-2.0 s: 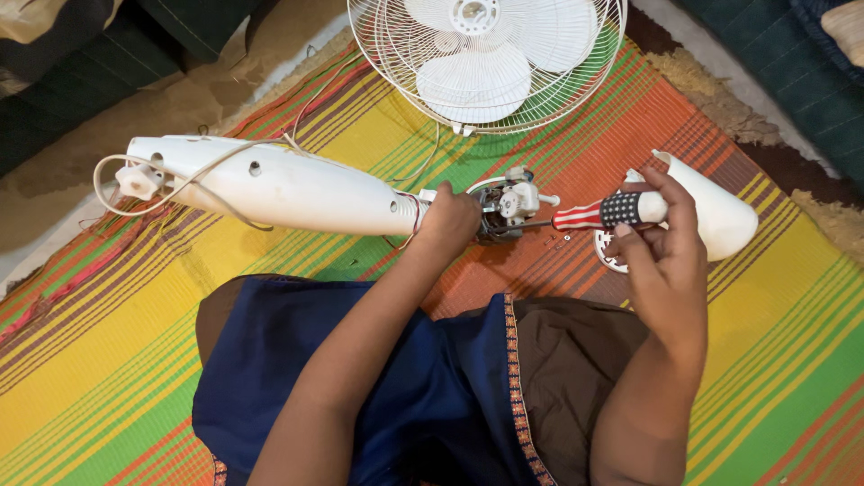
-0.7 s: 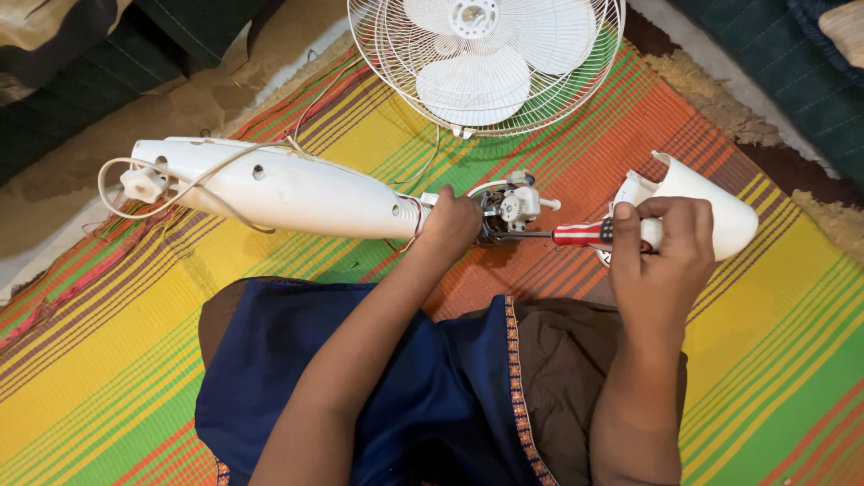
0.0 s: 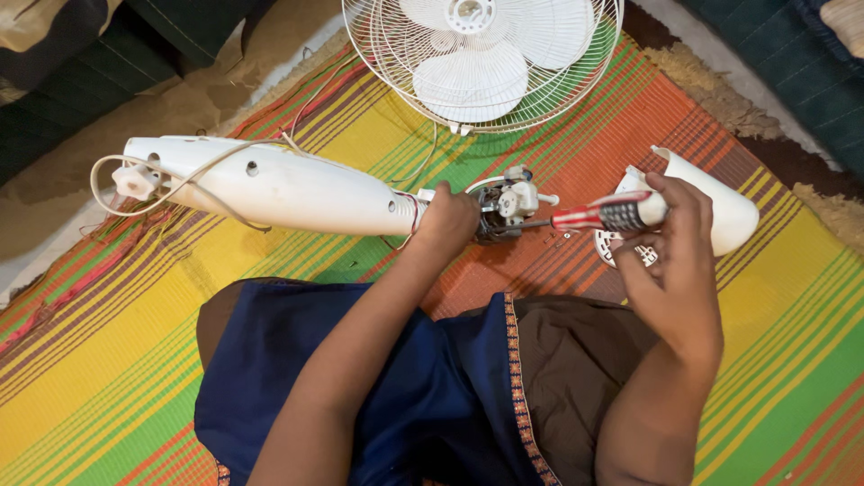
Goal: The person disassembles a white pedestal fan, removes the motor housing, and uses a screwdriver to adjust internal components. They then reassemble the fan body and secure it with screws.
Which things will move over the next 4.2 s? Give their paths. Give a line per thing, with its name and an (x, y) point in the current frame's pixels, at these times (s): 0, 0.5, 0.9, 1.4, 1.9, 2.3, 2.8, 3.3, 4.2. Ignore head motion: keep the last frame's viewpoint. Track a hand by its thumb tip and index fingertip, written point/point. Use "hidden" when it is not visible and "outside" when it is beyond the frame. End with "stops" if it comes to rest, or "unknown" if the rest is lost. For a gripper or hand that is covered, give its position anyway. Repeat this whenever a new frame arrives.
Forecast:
right hand: (617, 238)/(651, 183) (611, 214)/(649, 186) (614, 223)/(652, 220) (601, 237)/(631, 191) (602, 236)/(651, 189) (612, 224)/(642, 220) (610, 237)/(646, 226) (606, 232)/(641, 211) (592, 228)/(638, 187)

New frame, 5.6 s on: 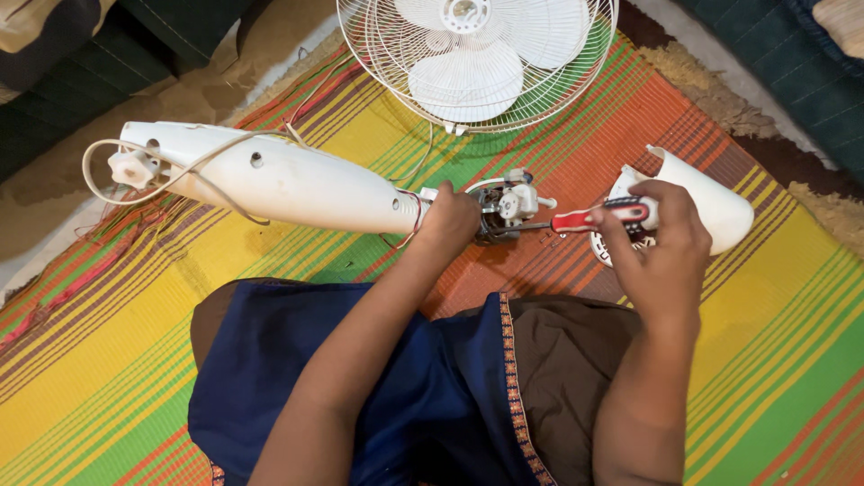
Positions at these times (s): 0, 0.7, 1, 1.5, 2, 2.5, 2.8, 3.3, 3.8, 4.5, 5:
stars-and-stripes screwdriver: (585, 219) (588, 225) (585, 233) (575, 228) (566, 232) (629, 242) (620, 285) (614, 289) stops
white fan body with attached motor: (316, 186) (317, 188) (310, 190) (295, 204) (292, 207) (291, 222) (285, 225) (287, 233) (293, 228) (367, 214) (375, 217)
left hand: (467, 218)/(463, 217) (464, 222)/(463, 219) (462, 220)/(460, 216) (453, 224)/(451, 211) (452, 226)/(450, 220) (443, 221)/(443, 212) (446, 237)/(435, 212) (441, 236)/(435, 218) (442, 223)/(442, 221) (466, 230)/(476, 176) (432, 245)/(434, 202)
right hand: (599, 207)/(641, 186) (594, 225)/(642, 203) (596, 222)/(652, 231) (592, 245)/(606, 207) (578, 230)/(617, 211) (670, 246)/(678, 243) (652, 301)/(660, 285) (520, 224)/(548, 211) (503, 220)/(495, 206) (540, 195)/(566, 170) (560, 189)/(560, 183)

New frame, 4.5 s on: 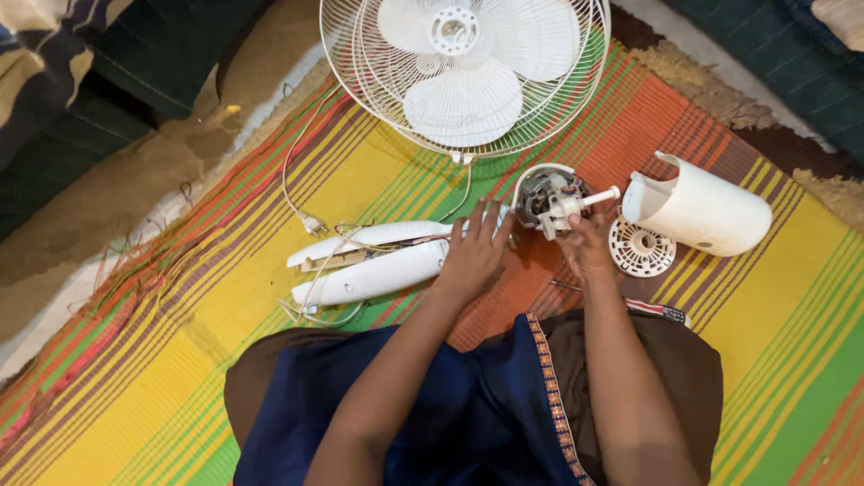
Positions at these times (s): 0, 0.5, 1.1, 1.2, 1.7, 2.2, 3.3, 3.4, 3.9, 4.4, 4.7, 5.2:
white fan body with attached motor: (396, 262) (403, 263) (436, 299) (436, 299) (436, 299) (412, 284) (398, 279) (400, 281) (403, 289) (411, 292) (415, 293) (411, 278)
white power cord with plug and wires: (335, 251) (335, 251) (335, 251) (335, 251) (335, 251) (335, 251) (366, 316) (362, 326) (387, 320) (341, 359) (267, 266) (255, 330)
left hand: (501, 266)/(509, 213) (466, 284)/(465, 242) (448, 399)/(419, 382) (459, 408)/(432, 390) (383, 346)/(379, 336) (341, 342)/(296, 278) (336, 320)/(292, 259) (342, 319)/(296, 261) (313, 302)/(293, 271) (301, 309)/(306, 297) (209, 297)/(227, 291) (162, 328)/(110, 347)
right hand: (573, 220)/(593, 187) (594, 212)/(589, 201) (575, 289)/(594, 270) (537, 318)/(554, 300) (489, 429)/(501, 411) (484, 355)/(500, 348) (310, 466)/(320, 455) (298, 483)/(311, 462) (401, 411)/(408, 380) (458, 309)/(453, 250) (462, 309)/(450, 258) (456, 302)/(454, 250)

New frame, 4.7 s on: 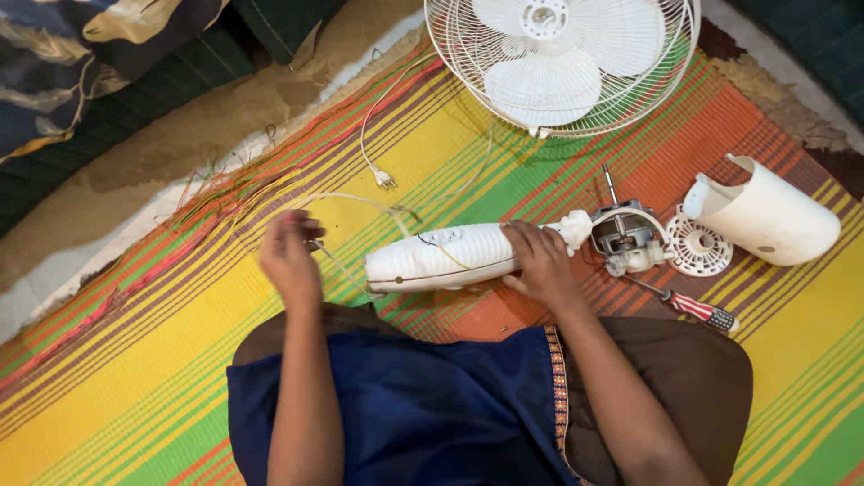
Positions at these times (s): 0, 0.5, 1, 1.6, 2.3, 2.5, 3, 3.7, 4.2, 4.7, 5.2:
white fan body with attached motor: (466, 254) (466, 238) (471, 254) (457, 248) (437, 243) (427, 240) (425, 244) (432, 244) stops
white power cord with plug and wires: (344, 198) (316, 259) (313, 267) (338, 289) (320, 257) (323, 255) (321, 254) (314, 255) (313, 260) (318, 259) (322, 256)
left hand: (292, 215)/(306, 214) (243, 238)/(198, 244) (388, 226)/(423, 241) (352, 256)/(347, 255) (326, 263)/(321, 260) (326, 257)/(322, 254) (325, 244)/(332, 240) (341, 235)/(336, 231) (339, 228)/(338, 233) (350, 246)/(345, 249) (354, 261)/(349, 269)
right hand: (507, 278)/(507, 226) (503, 269)/(513, 217) (514, 278)/(523, 223) (496, 274)/(498, 220) (465, 270)/(470, 217) (432, 271)/(442, 220) (396, 260)/(397, 219) (411, 240)/(404, 201) (411, 237)/(406, 200) (407, 237)/(404, 201) (401, 261)/(397, 221)

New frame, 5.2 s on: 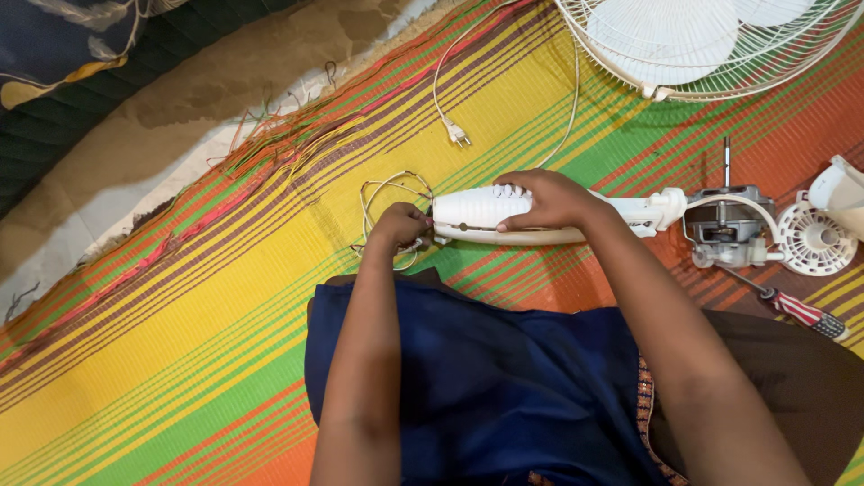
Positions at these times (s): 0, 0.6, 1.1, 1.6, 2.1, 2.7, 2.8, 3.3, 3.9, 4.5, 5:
white power cord with plug and wires: (394, 212) (392, 213) (394, 207) (390, 209) (390, 214) (398, 224) (396, 225) (402, 220) (405, 227) (403, 234) (402, 235)
left hand: (432, 222)/(426, 230) (427, 223)/(430, 219) (446, 202)/(443, 202) (463, 224)/(461, 220) (450, 252)/(443, 220) (421, 241)/(422, 223) (417, 251)/(411, 235) (446, 229)/(444, 224) (469, 243)/(462, 240) (462, 246)/(448, 242) (459, 243)/(445, 234)
right hand: (503, 232)/(497, 185) (500, 215)/(504, 169) (496, 203)/(503, 159) (497, 215)/(512, 162) (501, 224)/(505, 175) (498, 224)/(505, 177) (498, 224)/(506, 177) (507, 209)/(515, 163) (506, 230)/(507, 182) (504, 238)/(505, 190) (521, 254)/(502, 188)

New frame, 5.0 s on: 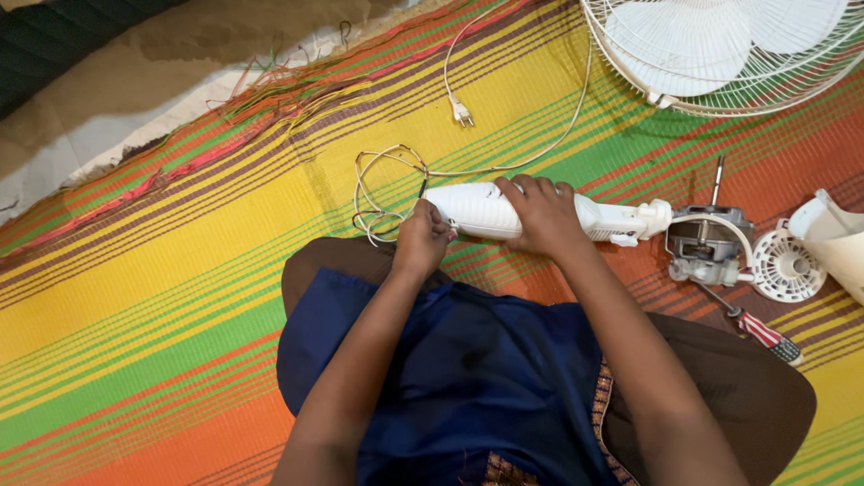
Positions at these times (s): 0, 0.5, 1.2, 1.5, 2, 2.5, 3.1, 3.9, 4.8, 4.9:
white fan body with attached motor: (527, 215) (526, 215) (602, 228) (672, 260) (743, 296) (844, 356) outside (835, 328) (792, 304) (792, 305)
white power cord with plug and wires: (383, 203) (393, 195) outside stops
left hand: (449, 231)/(436, 219) (437, 203)/(412, 209) (542, 305)/(518, 246) (611, 348)/(600, 308) (766, 397)/(749, 246) (829, 433)/outside outside outside (739, 399)/(761, 342) (735, 397)/(756, 343)
right hand: (508, 251)/(499, 182) (515, 245)/(507, 193) (609, 272)/(620, 187) (666, 305)/(718, 228) (727, 348)/(816, 265) (729, 377)/outside outside (804, 288)/(847, 263) (701, 319)/outside (708, 327)/(863, 269)

